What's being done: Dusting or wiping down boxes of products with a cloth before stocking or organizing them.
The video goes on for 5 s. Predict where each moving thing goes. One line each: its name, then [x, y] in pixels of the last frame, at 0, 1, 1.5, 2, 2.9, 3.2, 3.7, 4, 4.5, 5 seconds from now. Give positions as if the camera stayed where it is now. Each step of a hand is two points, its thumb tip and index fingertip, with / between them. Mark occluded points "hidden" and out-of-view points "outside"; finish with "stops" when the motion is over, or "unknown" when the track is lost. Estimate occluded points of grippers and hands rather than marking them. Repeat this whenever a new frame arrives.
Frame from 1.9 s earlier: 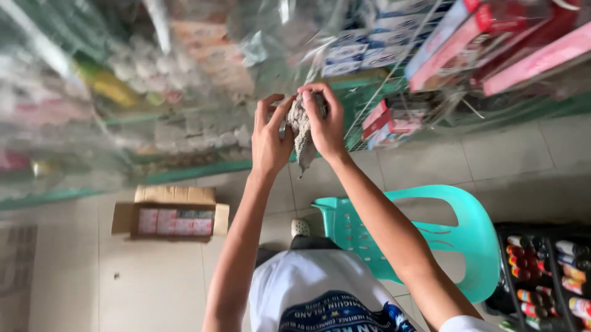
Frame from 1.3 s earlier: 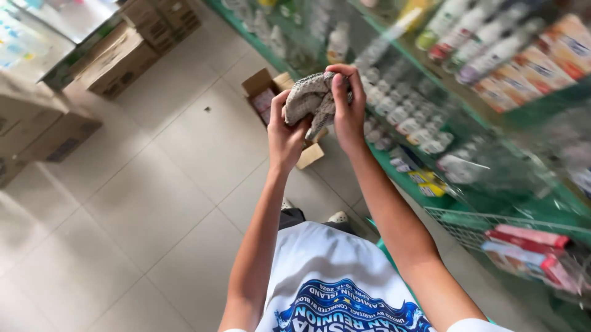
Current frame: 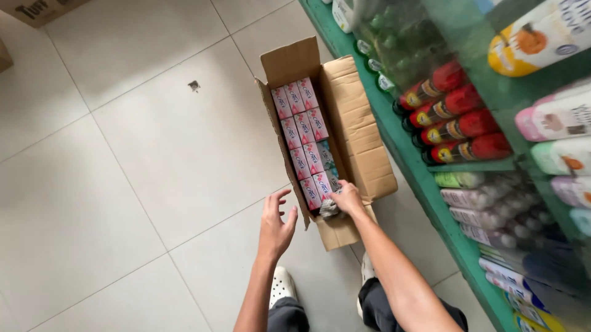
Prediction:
grey cloth: [330, 207] [302, 216] [293, 198] [273, 207] [64, 254] [39, 313] outside outside [98, 291] [63, 245]
pink and white soap box: [311, 194] [286, 175] [285, 176] [291, 157] [143, 226] [99, 247] [124, 249] [104, 242] [103, 264] [113, 263]
left hand: [296, 208]/[290, 190] [288, 184]/[266, 159] [264, 182]/[289, 168] [261, 173]/[279, 170] [91, 232]/[116, 208] [69, 285]/[84, 245] [98, 290]/[101, 259] [93, 283]/[88, 260] [94, 297]/[89, 258] [83, 292]/[76, 256]
right hand: [330, 197]/[337, 184] [291, 210]/[298, 185] [295, 233]/[280, 186] [276, 219]/[285, 177] [91, 259]/[56, 233] [62, 319]/[34, 286] outside/[86, 318] [96, 324]/[68, 310] [112, 263]/[54, 278] [70, 231]/[54, 256]

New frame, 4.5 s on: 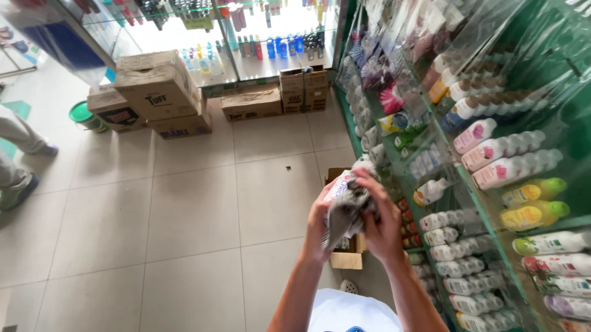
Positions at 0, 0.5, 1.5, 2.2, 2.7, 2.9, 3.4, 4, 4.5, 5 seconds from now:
grey cloth: [347, 207] [393, 177] [360, 187] [356, 185] [345, 190] [348, 196] [372, 183] [368, 189] [364, 186] [358, 190]
pink and white soap box: [343, 189] [350, 197] [353, 171] [354, 161] [372, 177] [354, 172] [351, 193] [350, 185] [348, 184] [348, 174]
left hand: [329, 202]/[342, 177] [334, 194]/[343, 170] [342, 181]/[357, 159] [339, 166]/[357, 149] [345, 186]/[362, 178] [338, 186]/[361, 168] [341, 184]/[359, 163] [339, 184]/[357, 165] [337, 180]/[355, 166] [334, 179]/[361, 161]
right hand: [365, 203]/[354, 179] [407, 176]/[383, 176] [359, 205]/[344, 196] [369, 178]/[354, 161] [331, 221]/[314, 212] [358, 205]/[346, 186] [379, 192]/[372, 166] [375, 199]/[375, 166] [373, 197]/[368, 166] [370, 198]/[363, 175]

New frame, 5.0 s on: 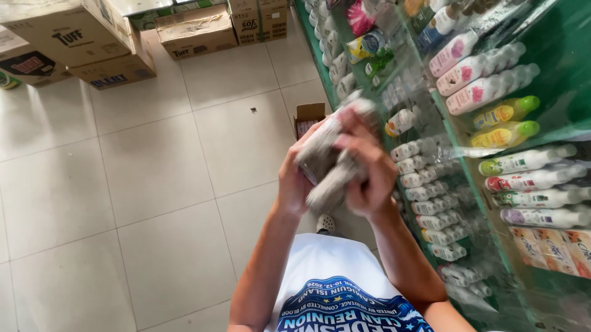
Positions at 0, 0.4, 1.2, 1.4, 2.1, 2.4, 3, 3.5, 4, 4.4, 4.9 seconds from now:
grey cloth: [331, 157] [307, 196] [319, 168] [299, 185] [301, 167] [296, 186] [285, 205] [324, 189] [344, 184] [331, 187] [329, 180]
pink and white soap box: [319, 136] [349, 134] [306, 143] [298, 140] [287, 137] [298, 135] [283, 141] [309, 137] [326, 138] [326, 139] [319, 147]
left hand: [302, 145]/[333, 118] [296, 144]/[321, 142] [293, 145]/[304, 123] [270, 144]/[289, 136] [271, 145]/[283, 118] [263, 134]/[285, 129] [254, 142]/[269, 138] [281, 127]/[297, 127] [299, 137]/[315, 113] [301, 141]/[323, 113] [313, 142]/[331, 120]
right hand: [346, 165]/[336, 139] [320, 204]/[305, 177] [328, 182]/[317, 153] [317, 185]/[303, 163] [316, 173]/[308, 139] [313, 191]/[300, 164] [305, 203]/[283, 179] [333, 196]/[326, 168] [354, 180]/[347, 155] [332, 175]/[335, 135] [338, 176]/[329, 154]

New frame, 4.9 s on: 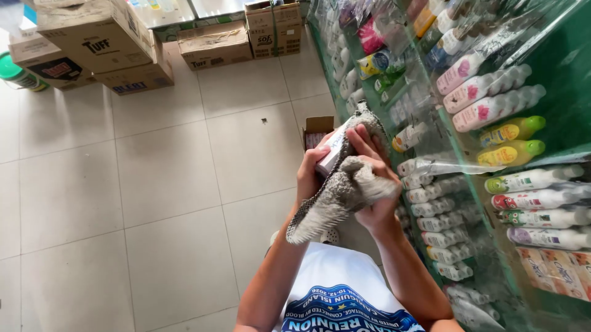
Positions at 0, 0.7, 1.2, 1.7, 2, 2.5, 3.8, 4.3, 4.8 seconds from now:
grey cloth: [342, 184] [321, 205] [336, 201] [332, 194] [404, 145] [322, 157] [349, 148] [347, 155] [322, 160]
pink and white soap box: [332, 153] [341, 136] [357, 136] [346, 142] [340, 157] hidden [318, 150] [329, 141] [367, 138]
left hand: [327, 148]/[345, 128] [298, 140]/[313, 132] [324, 143]/[346, 136] [316, 145]/[330, 127] [316, 154]/[336, 131] [296, 144]/[316, 140] [303, 141]/[319, 131] [317, 149]/[334, 126] [310, 152]/[333, 127]
right hand: [351, 180]/[342, 159] [327, 214]/[321, 202] [320, 198]/[327, 191] [350, 191]/[339, 175] [422, 135]/[439, 125] [349, 179]/[328, 163] [367, 171]/[358, 157] [362, 179]/[354, 165] [334, 186]/[325, 177]

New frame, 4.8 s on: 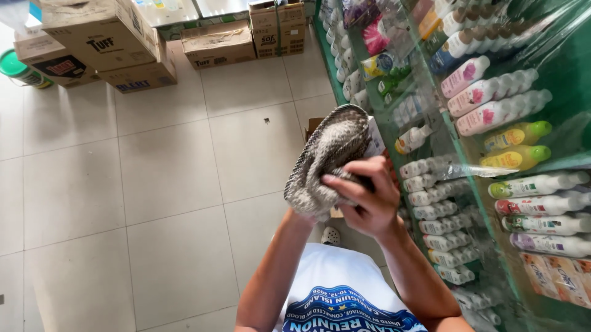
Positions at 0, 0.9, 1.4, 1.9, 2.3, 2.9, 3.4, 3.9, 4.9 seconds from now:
grey cloth: [325, 161] [356, 154] [349, 160] [342, 164] [354, 142] [358, 156] [378, 153] [366, 157] [367, 172]
pink and white soap box: [371, 140] [325, 168] [333, 146] [342, 137] [341, 182] [336, 158] [343, 161] [342, 163] [341, 150]
left hand: [313, 154]/[336, 129] [352, 197]/[350, 125] [351, 192]/[347, 122] [355, 206]/[350, 129] [341, 203]/[349, 138] [344, 194]/[346, 125] [343, 198]/[353, 133] [344, 195]/[353, 129] [349, 187]/[341, 117]
right hand: [337, 187]/[328, 179] [371, 162]/[374, 153] [358, 173]/[358, 163] [340, 183]/[349, 168] [377, 143]/[370, 132] [357, 209]/[347, 149] [367, 156]/[373, 139] [353, 160]/[355, 147] [359, 172]/[362, 160]

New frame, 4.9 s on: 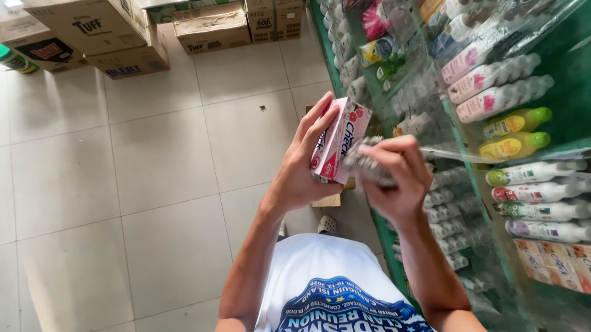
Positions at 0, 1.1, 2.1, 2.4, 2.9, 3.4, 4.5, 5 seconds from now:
grey cloth: [366, 162] [355, 151] [341, 143] [329, 135] [305, 159] [308, 177] [355, 156] [351, 164]
pink and white soap box: [340, 140] [337, 156] [325, 153] [312, 151] [300, 144] [311, 137] [322, 134] [326, 132]
left hand: [347, 177]/[339, 105] [338, 191]/[349, 121] [335, 186]/[335, 122] [321, 181]/[316, 118] [310, 182]/[297, 117] [322, 183]/[307, 116] [335, 171]/[321, 97] [340, 170]/[324, 96]
right hand: [358, 162]/[361, 150] [342, 154]/[345, 140] [333, 144]/[336, 131] [320, 135]/[322, 121] [297, 165]/[295, 151] [300, 184]/[298, 166] [343, 153]/[345, 139] [338, 164]/[342, 148]

